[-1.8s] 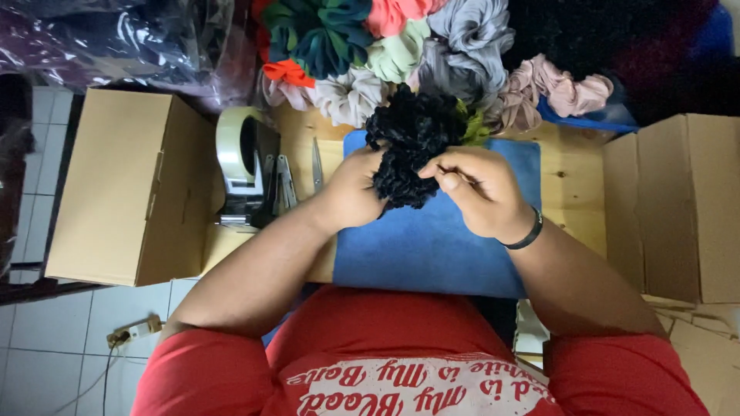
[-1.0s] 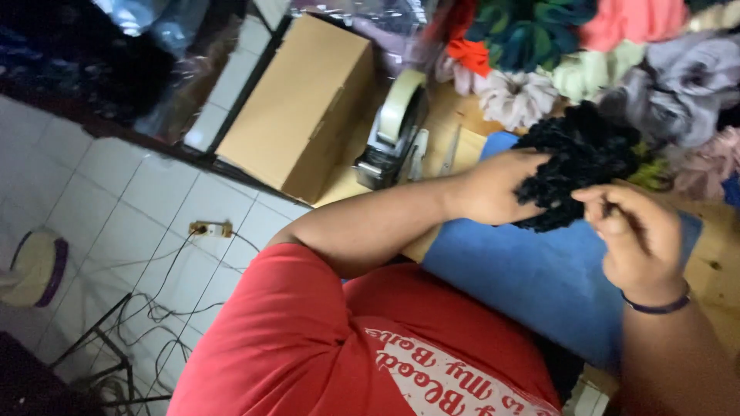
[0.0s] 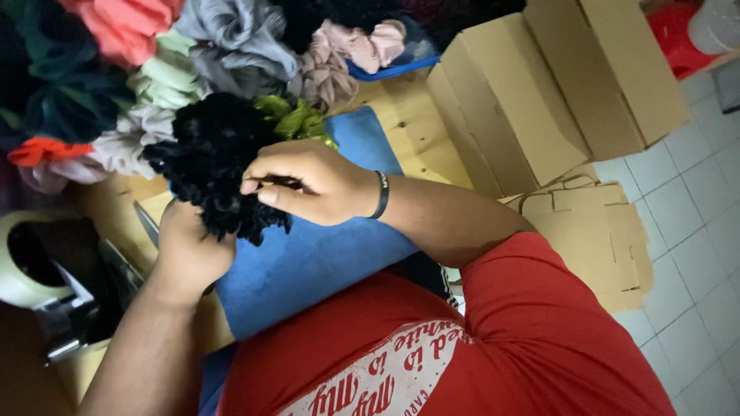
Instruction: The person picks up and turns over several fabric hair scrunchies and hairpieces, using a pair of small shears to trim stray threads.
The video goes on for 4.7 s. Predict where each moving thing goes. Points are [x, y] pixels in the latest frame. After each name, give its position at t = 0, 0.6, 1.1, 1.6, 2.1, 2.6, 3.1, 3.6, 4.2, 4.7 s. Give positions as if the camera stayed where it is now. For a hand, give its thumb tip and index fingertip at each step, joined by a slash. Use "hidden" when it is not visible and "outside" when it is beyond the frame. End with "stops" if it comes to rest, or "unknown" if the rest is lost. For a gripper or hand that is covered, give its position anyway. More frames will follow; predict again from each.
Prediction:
black ruffled scrunchie: [220, 162] [213, 191] [227, 178] [230, 173] [236, 181] [228, 195] [233, 174] [230, 185] [232, 188] [237, 185]
small metal thread shears: [277, 183] [265, 198] [267, 178] [267, 183] [267, 189] [267, 196] stops
left hand: [228, 207]/[236, 200] [233, 222]/[234, 205] [273, 221]/[244, 173] [272, 218]/[255, 174] [278, 228]/[269, 190] [257, 208]/[256, 194] [275, 226]/[266, 199] [282, 240]/[258, 183] [265, 211]/[247, 207] [268, 214]/[255, 189]
right hand: [256, 193]/[248, 192] [246, 208]/[242, 212] [261, 184]/[262, 191] [245, 196]/[257, 210] [247, 195]/[258, 209] [249, 201]/[253, 208] [234, 202]/[254, 214] [240, 201]/[244, 211] [251, 206]/[253, 207] [252, 209]/[252, 212]

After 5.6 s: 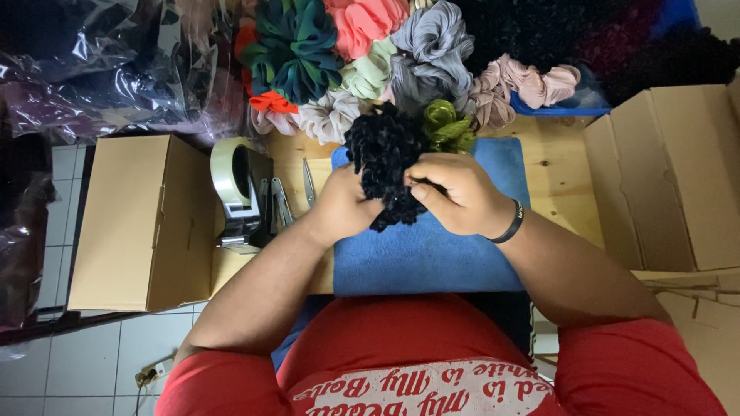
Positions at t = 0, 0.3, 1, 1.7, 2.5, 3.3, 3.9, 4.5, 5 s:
black ruffled scrunchie: [386, 162] [384, 166] [388, 160] [385, 163] [385, 158] [396, 169] [388, 161] [383, 165] [397, 136]
small metal thread shears: [424, 183] [428, 177] [424, 190] [423, 185] [419, 192] [433, 178] [422, 173] [423, 158] [446, 115]
left hand: [394, 190]/[391, 184] [390, 191]/[377, 189] [394, 192]/[391, 178] [386, 192]/[393, 171] [388, 199]/[388, 183] [398, 220]/[406, 176] [392, 215]/[400, 177] [385, 175]/[390, 176] [395, 140]/[393, 143]
right hand: [411, 179]/[405, 188] [417, 177]/[418, 192] [410, 194]/[400, 201] [409, 183]/[389, 182] [408, 196]/[387, 176] [415, 177]/[420, 200] [411, 179]/[411, 187] [417, 159]/[405, 160] [447, 123]/[427, 122]

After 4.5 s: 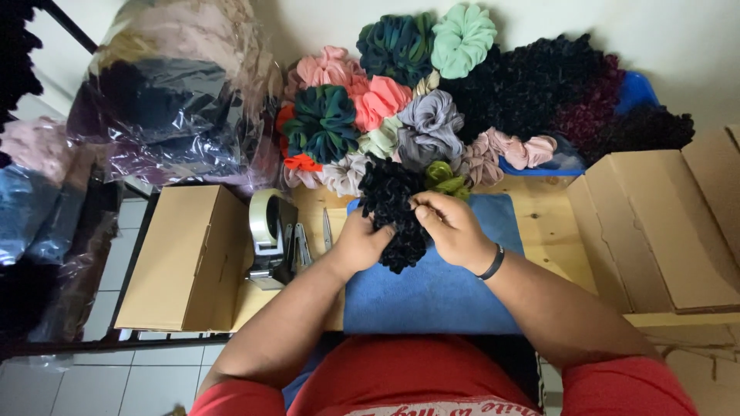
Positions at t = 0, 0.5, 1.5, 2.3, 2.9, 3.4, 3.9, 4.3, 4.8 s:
black ruffled scrunchie: [392, 211] [405, 189] [408, 192] [408, 195] [408, 193] [400, 194] [408, 181] [398, 185] [406, 191]
small metal thread shears: [425, 206] [444, 172] [471, 154] [469, 156] [515, 84] [423, 201] [432, 207] [432, 207] [442, 201]
left hand: [394, 221]/[398, 222] [403, 192]/[402, 196] [402, 204]/[401, 203] [403, 203]/[403, 203] [404, 207]/[399, 209] [403, 199]/[401, 203] [415, 228]/[409, 200] [402, 205]/[397, 194] [410, 216]/[408, 196]
right hand: [420, 206]/[410, 207] [446, 178]/[429, 178] [466, 156]/[474, 145] [468, 164]/[472, 151] [520, 93]/[523, 89] [414, 205]/[406, 203] [419, 206]/[414, 213] [418, 207]/[410, 201] [436, 200]/[421, 199]

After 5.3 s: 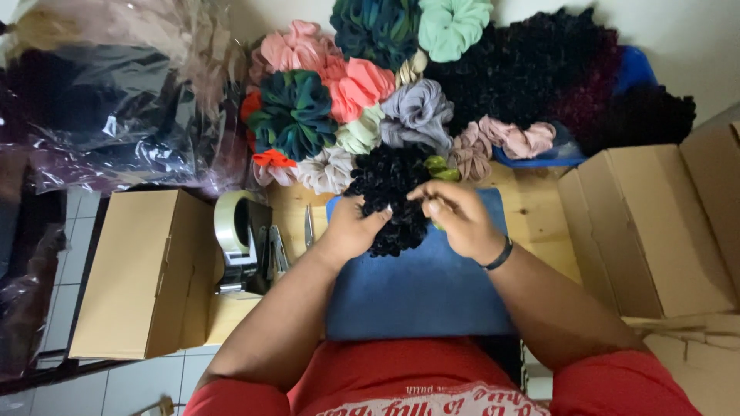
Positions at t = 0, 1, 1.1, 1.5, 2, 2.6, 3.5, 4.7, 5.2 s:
small metal thread shears: [435, 201] [427, 199] [428, 207] [424, 212] [432, 201] [435, 204] [430, 215] [427, 227] [433, 214]
left hand: [385, 209]/[386, 210] [389, 205]/[399, 196] [390, 212]/[396, 181] [392, 206]/[397, 184] [409, 239]/[390, 174] [409, 245]/[401, 196] [389, 212]/[391, 205] [405, 241]/[408, 197] [400, 221]/[398, 205]
right hand: [428, 199]/[415, 192] [433, 203]/[416, 204] [432, 209]/[412, 209] [424, 213]/[408, 219] [438, 205]/[420, 210] [442, 208]/[420, 208] [434, 219]/[412, 220] [429, 230]/[412, 235] [437, 217]/[419, 218]

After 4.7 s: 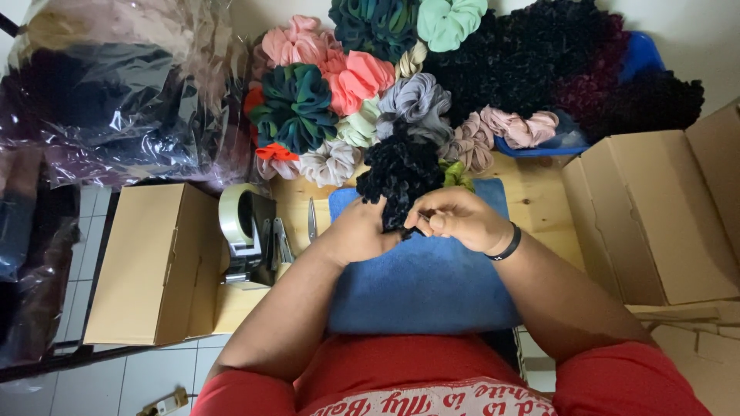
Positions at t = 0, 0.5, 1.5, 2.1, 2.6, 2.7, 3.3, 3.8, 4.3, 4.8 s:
black ruffled scrunchie: [400, 180] [392, 179] [394, 181] [401, 186] [393, 174] [392, 177] [390, 260] [389, 254] [392, 259] [394, 270]
small metal thread shears: [425, 216] [432, 203] [428, 205] [422, 208] [425, 210] [424, 211] [419, 273] [422, 264] [423, 269] [417, 286]
left hand: [405, 231]/[407, 187] [400, 211]/[398, 196] [390, 200]/[390, 201] [392, 209]/[398, 212] [394, 212]/[397, 180] [391, 220]/[393, 178] [391, 296]/[391, 276] [391, 288]/[382, 262] [380, 279]/[384, 269] [380, 282]/[389, 278]
right hand: [427, 219]/[411, 225] [435, 206]/[417, 208] [423, 208]/[409, 203] [420, 205]/[407, 212] [422, 216]/[407, 212] [423, 219]/[410, 216] [420, 279]/[410, 268] [424, 272]/[417, 257] [425, 277]/[414, 262] [415, 290]/[405, 287]

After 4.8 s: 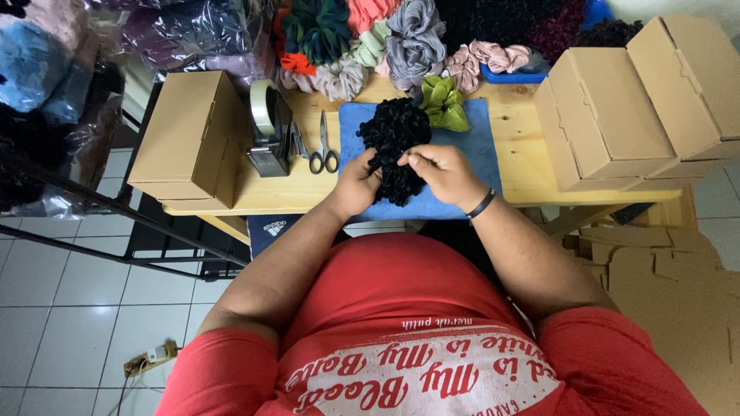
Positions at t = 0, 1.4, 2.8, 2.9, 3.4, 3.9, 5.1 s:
small metal thread shears: [413, 156] [407, 169] [419, 143] [418, 159] [407, 161] [415, 130] [420, 132]
left hand: [381, 165]/[389, 162] [394, 189]/[392, 162] [386, 171]/[384, 175] [380, 171]/[381, 176] [392, 180]/[387, 173] [395, 186]/[398, 154] [388, 185]/[391, 179]
right hand: [411, 158]/[403, 159] [403, 169]/[396, 172] [415, 147]/[407, 148] [410, 163]/[402, 158] [400, 164]/[391, 164] [416, 133]/[405, 137] [424, 138]/[411, 145]

